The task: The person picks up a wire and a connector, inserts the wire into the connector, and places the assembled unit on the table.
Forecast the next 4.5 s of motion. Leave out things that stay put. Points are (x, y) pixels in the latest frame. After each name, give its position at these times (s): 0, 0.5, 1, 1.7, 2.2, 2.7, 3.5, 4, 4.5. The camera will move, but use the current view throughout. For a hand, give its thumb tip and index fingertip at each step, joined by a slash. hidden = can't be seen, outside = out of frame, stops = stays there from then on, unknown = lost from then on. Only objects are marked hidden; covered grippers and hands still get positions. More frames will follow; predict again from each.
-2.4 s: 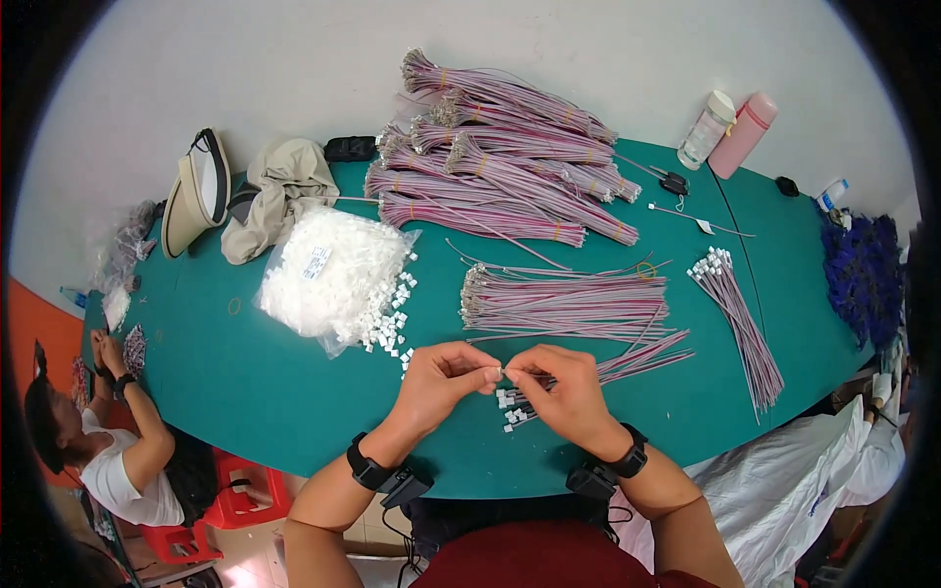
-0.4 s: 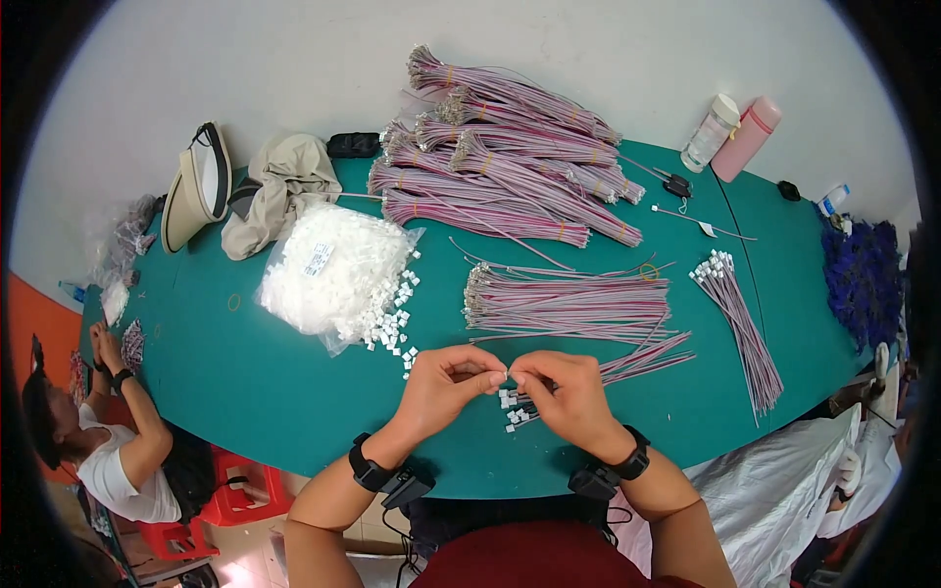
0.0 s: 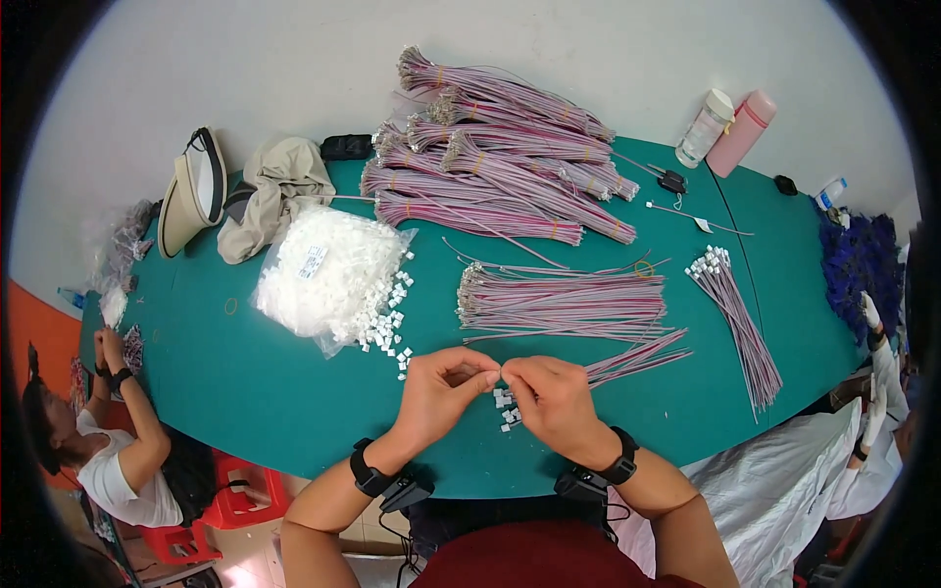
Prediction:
pink and grey wire: hidden hidden hidden (560, 334) (601, 388) stops
small white connector: hidden hidden hidden hidden hidden hidden hidden (442, 348) (486, 355)
left hand: (495, 375)/(496, 367) (484, 364)/(496, 358) (495, 372)/(497, 363) (469, 351)/(467, 335) (490, 375)/(484, 369) (414, 326)/(414, 297) (435, 375)/(433, 343) (451, 359)/(450, 346) (488, 365)/(496, 349)
right hand: (513, 375)/(510, 369) (513, 370)/(506, 364) (514, 374)/(514, 374) (543, 360)/(549, 352) (512, 373)/(513, 361) (514, 374)/(514, 366) (515, 372)/(514, 367) (513, 376)/(511, 370) (518, 367)/(516, 360)

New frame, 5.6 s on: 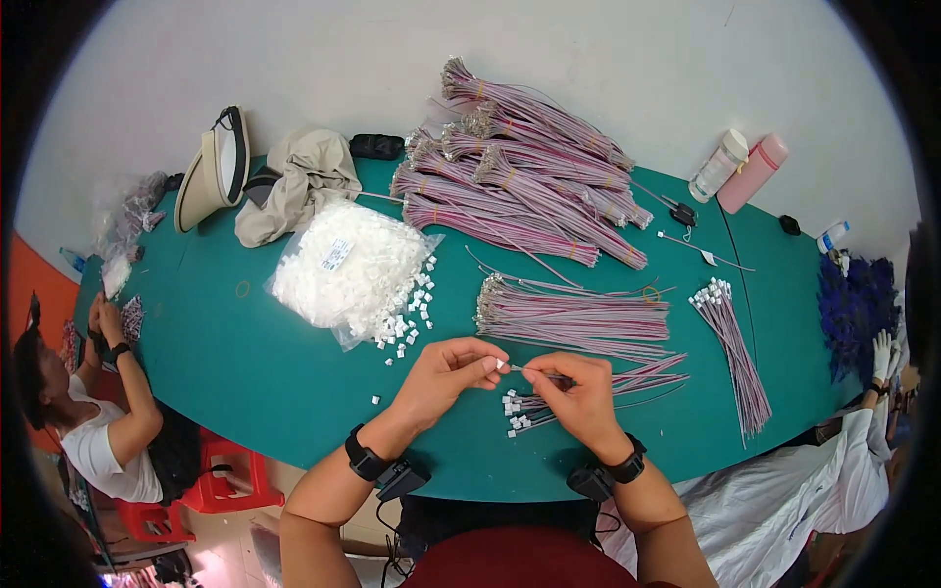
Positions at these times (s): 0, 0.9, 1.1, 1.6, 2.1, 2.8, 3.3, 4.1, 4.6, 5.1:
small white connector: (500, 363) (518, 360) (515, 367) (512, 367) (510, 372) (511, 377) stops
left hand: (494, 362)/(505, 355) (512, 354)/(518, 348) (510, 362)/(516, 357) (507, 368)/(517, 362) (503, 374)/(511, 364) (507, 379)/(511, 370) stops

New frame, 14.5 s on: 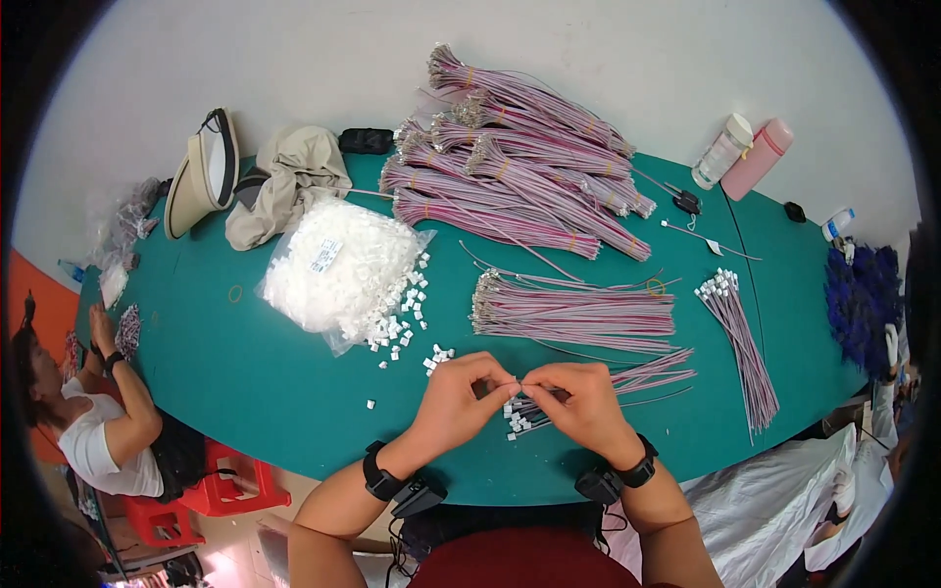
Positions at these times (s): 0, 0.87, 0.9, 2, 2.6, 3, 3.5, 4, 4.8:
small white connector: (370, 403) (370, 403) (386, 396) (491, 374) (512, 371) (518, 377) stops
left hand: (513, 389)/(510, 385) (393, 411)/(368, 371) (401, 407)/(377, 366) (495, 361)/(500, 353) (504, 371)/(509, 361) (508, 380)/(511, 369) stops
right hand: (529, 388)/(528, 382) (534, 375)/(536, 369) (535, 376)/(536, 370) (546, 370)/(546, 366) (541, 376)/(544, 371) (535, 383)/(538, 378) (535, 386)/(538, 379) stops

